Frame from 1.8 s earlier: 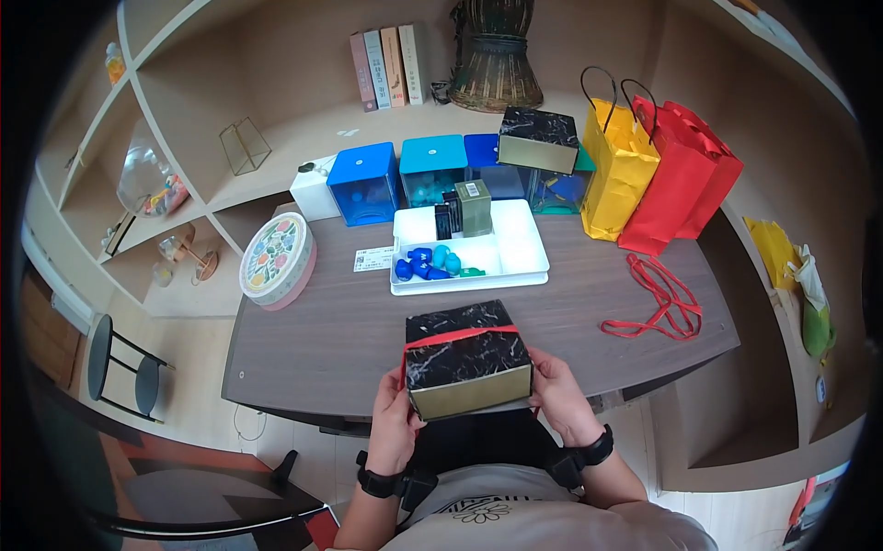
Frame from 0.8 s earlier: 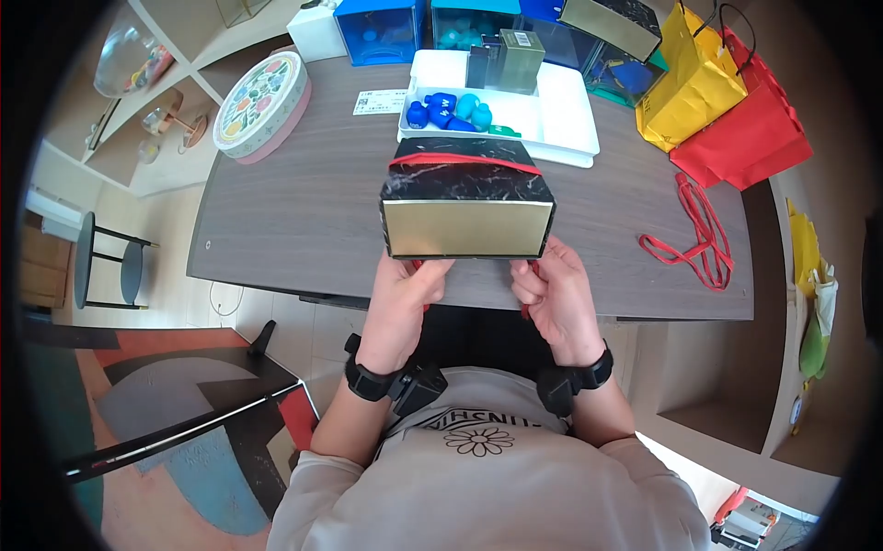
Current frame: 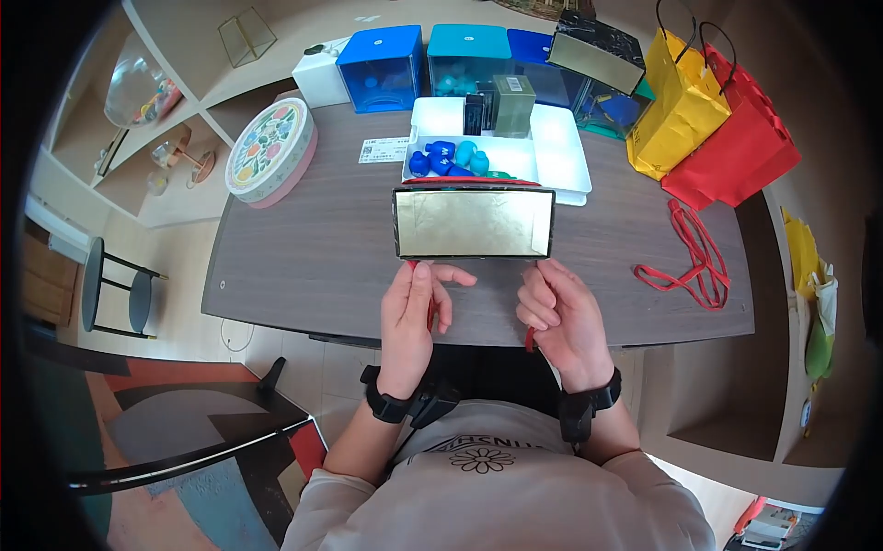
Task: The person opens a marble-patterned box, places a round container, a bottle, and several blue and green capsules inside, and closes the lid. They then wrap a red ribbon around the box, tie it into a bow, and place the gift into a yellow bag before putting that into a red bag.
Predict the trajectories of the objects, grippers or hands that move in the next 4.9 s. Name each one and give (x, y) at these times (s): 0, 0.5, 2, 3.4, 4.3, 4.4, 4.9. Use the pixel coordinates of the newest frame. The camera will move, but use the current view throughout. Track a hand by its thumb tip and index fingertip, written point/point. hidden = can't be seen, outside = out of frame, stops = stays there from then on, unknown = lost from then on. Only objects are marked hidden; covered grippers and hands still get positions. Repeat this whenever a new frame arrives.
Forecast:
red ribbon: (472, 180) (414, 257) (435, 271) (485, 295) (485, 301) (475, 295) (482, 303)
left hand: (417, 262)/(451, 275) (422, 257)/(451, 256) (453, 279)/(444, 294) (488, 299)/(496, 305) (485, 300)/(493, 299) (475, 295)/(486, 284) (479, 308)/(482, 301)
right hand: (546, 258)/(539, 270) (552, 249)/(520, 247) (516, 272)/(543, 223) (497, 327)/(488, 290) (510, 334)/(521, 280) (488, 329)/(484, 286) (512, 297)/(494, 286)

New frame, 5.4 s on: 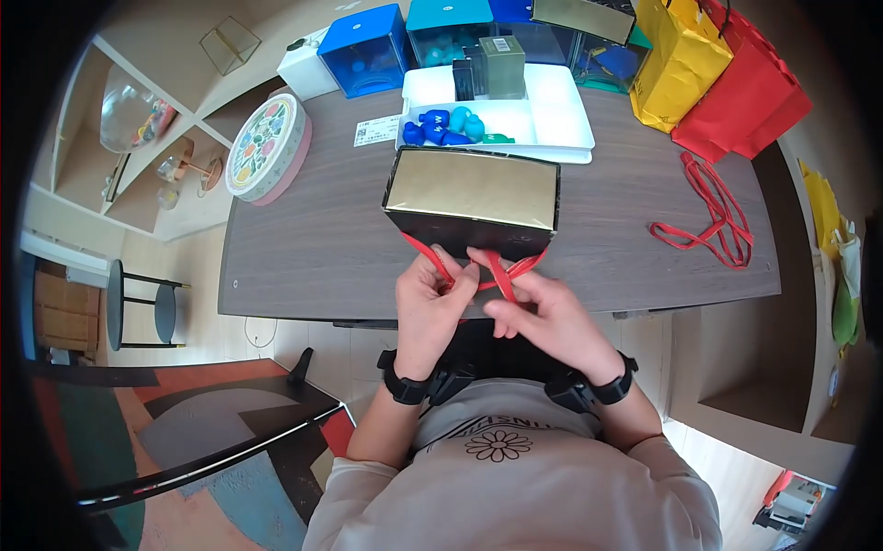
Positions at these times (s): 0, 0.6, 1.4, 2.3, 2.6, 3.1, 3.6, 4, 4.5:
black marble-patterned box: (472, 202) (473, 207) (482, 206) (420, 303) (476, 271) (453, 299) (453, 299) (453, 299) (450, 279)
red ribbon: (490, 275) (504, 280) (484, 257) (397, 307) (482, 269) (461, 261) (471, 245) (459, 260) (477, 252)
left hand: (473, 266)/(461, 280) (482, 275)/(469, 287) (441, 266)/(436, 254) (330, 290)/(378, 274) (445, 239)/(432, 250) (383, 125)/(389, 102) (482, 233)/(495, 229) (346, 169)/(390, 175) (373, 163)/(349, 193)
right hand: (488, 306)/(479, 266) (642, 312)/(657, 319) (561, 257)/(580, 191) (552, 345)/(550, 327) (535, 293)/(521, 263) (389, 186)/(395, 214) (471, 125)/(452, 144) (598, 186)/(574, 223) (504, 278)/(496, 248)

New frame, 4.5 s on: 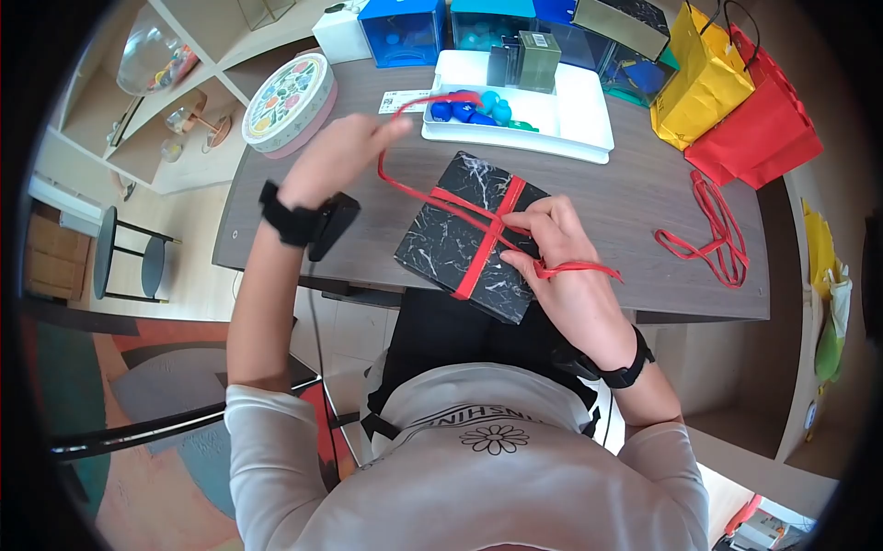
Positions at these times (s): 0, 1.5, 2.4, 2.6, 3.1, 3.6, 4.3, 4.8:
black marble-patterned box: (480, 237) (497, 239) (511, 240) (521, 244) (516, 209) stops
red ribbon: (495, 226) (499, 223) (494, 215) (497, 214) (518, 238) (515, 248) stops
left hand: (405, 126)/(373, 154) (491, 233)/(480, 202) (501, 225)/(507, 199) (493, 224)/(502, 192) (497, 208)/(508, 195) (497, 200)/(517, 165) (502, 203)/(520, 166) (495, 201)/(514, 173)
right hand: (520, 253)/(518, 222) (523, 264)/(534, 244) (532, 272)/(522, 235) (535, 334)/(522, 271) (526, 197)/(527, 198) (519, 179)/(517, 175) (509, 188)/(495, 178) (504, 186)/(499, 172)

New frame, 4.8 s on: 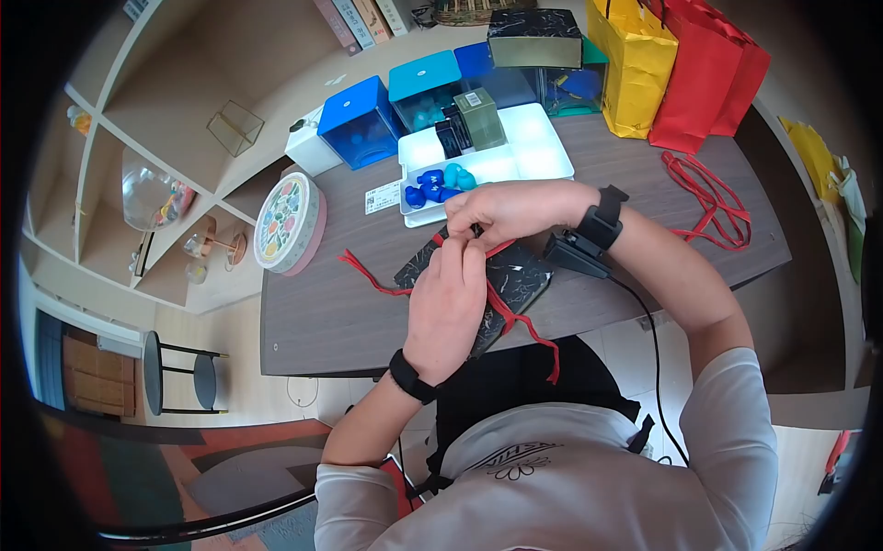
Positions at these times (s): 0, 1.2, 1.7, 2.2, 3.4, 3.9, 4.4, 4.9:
black marble-patterned box: (479, 278) (467, 280) (457, 286) (463, 296) (459, 308) (461, 304) (457, 305) (465, 306)
red ribbon: (502, 309) (480, 246) (487, 264) (472, 285) (454, 288) (462, 300) (444, 300) (458, 306)
left hand: (470, 272)/(477, 244) (466, 269)/(466, 249) (466, 269)/(465, 256) (455, 300)/(450, 276) (475, 306)/(475, 271) (460, 298)/(462, 282) (446, 288)/(459, 281) (464, 306)/(458, 296)
right hand: (478, 253)/(470, 243) (540, 227)/(528, 245) (483, 283)/(480, 246) (504, 275)/(499, 277) (465, 296)/(471, 290) (477, 279)/(466, 263) (606, 285)/(554, 293) (480, 288)/(444, 267)

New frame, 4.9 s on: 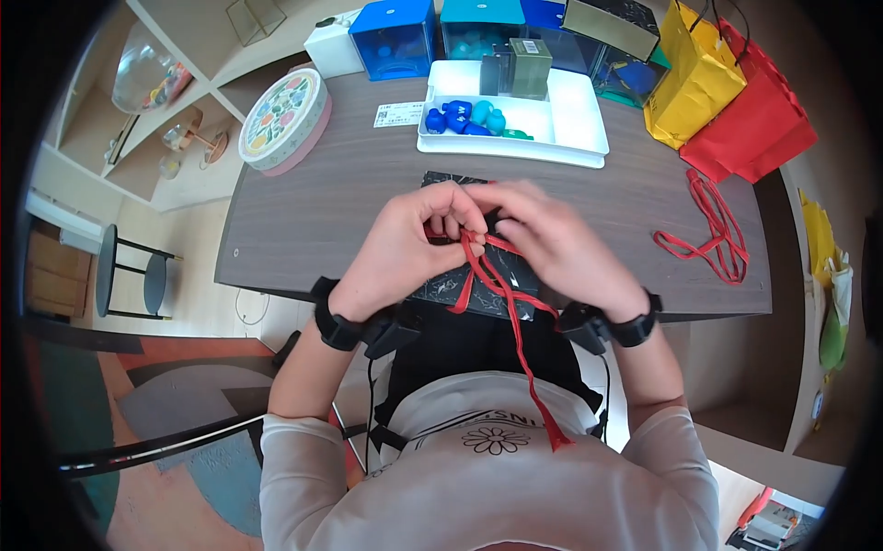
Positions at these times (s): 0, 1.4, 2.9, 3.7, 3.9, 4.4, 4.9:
red ribbon: (473, 245) (478, 223) (482, 221) (475, 235) (475, 228) (487, 230) (477, 220)
left hand: (479, 247)/(477, 235) (470, 221)/(468, 209) (404, 172)/(426, 241) (495, 192)/(489, 212) (481, 212)/(486, 207) (500, 214)/(493, 203) (469, 185)/(487, 184)
right hand: (503, 232)/(473, 197) (502, 207)/(512, 195) (532, 195)/(545, 192) (493, 240)/(502, 228) (489, 223)/(497, 216) (515, 179)/(513, 174) (611, 167)/(575, 159)

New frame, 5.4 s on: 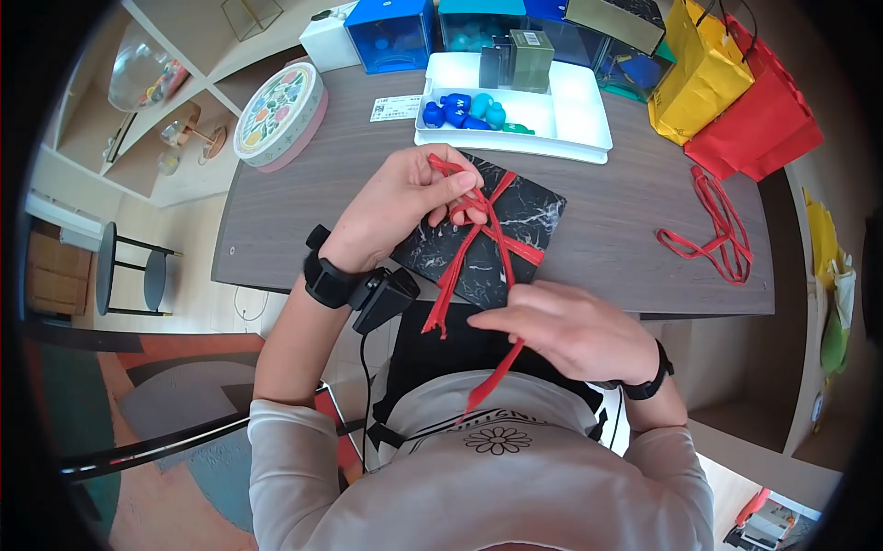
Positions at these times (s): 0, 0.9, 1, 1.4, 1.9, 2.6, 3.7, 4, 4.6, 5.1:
black marble-patterned box: (480, 231) (480, 231) (480, 231) (480, 231) (480, 231) (506, 224) (720, 163) hidden hidden hidden
red ribbon: (486, 218) (480, 216) (485, 212) (486, 208) (488, 208) (506, 218) (729, 172) hidden hidden hidden
left hand: (480, 179)/(481, 186) (483, 211)/(486, 198) (477, 200)/(479, 183) (472, 192)/(470, 179) (450, 210)/(446, 209) (426, 207)/(444, 201) (533, 206)/(539, 164) (516, 201)/(526, 190) (493, 209)/(503, 202) (499, 209)/(509, 202)
right hand: (521, 342)/(484, 320) (507, 201)/(485, 167) (504, 191)/(485, 168) (500, 192)/(496, 188) (561, 214)/(575, 203) (561, 220)/(570, 183) (778, 169)/(757, 147) unknown

